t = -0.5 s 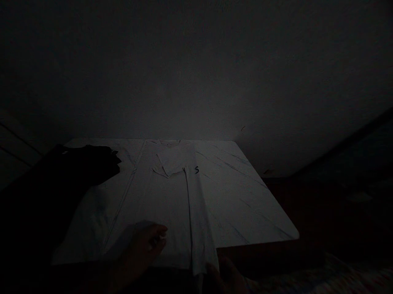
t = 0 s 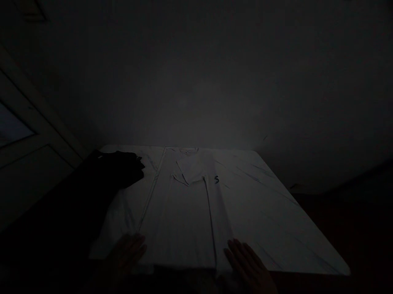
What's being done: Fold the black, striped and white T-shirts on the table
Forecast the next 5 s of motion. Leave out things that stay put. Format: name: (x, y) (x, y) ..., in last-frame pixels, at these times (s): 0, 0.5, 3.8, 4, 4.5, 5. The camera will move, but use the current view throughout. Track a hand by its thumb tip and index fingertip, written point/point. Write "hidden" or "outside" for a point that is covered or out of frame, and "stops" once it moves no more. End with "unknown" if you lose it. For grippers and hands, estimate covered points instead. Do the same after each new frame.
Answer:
white T-shirt: (186, 206) (188, 205) (185, 192) (185, 192) (186, 190) (184, 185)
left hand: (133, 257)/(147, 247) (143, 241)/(154, 231) (165, 158)/(163, 161) (165, 157)/(165, 159) (166, 157)/(167, 157) (178, 175)/(181, 168)
right hand: (231, 271)/(225, 251) (252, 285)/(245, 261) (209, 162)/(212, 167) (211, 161)/(213, 166) (209, 159)/(210, 161) (196, 172)/(194, 164)

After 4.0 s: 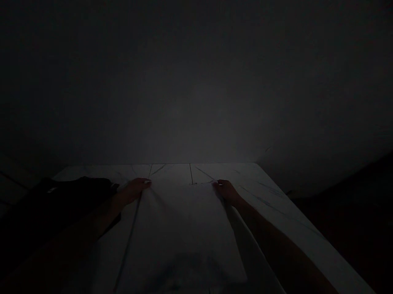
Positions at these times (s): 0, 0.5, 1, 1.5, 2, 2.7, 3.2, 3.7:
white T-shirt: (183, 235) (184, 230) (181, 224) (181, 224) (181, 224) (181, 224) (180, 221) (177, 223)
left hand: (153, 183)/(153, 185) (155, 182)/(155, 180) (172, 207)/(175, 194) (164, 233)/(169, 214) outside/(162, 258) outside unknown
right hand: (212, 183)/(215, 188) (210, 180)/(209, 181) (195, 202)/(192, 189) (195, 227)/(192, 205) (210, 280)/(210, 241) outside/(216, 264) (220, 235)/(225, 238) (219, 214)/(219, 218)

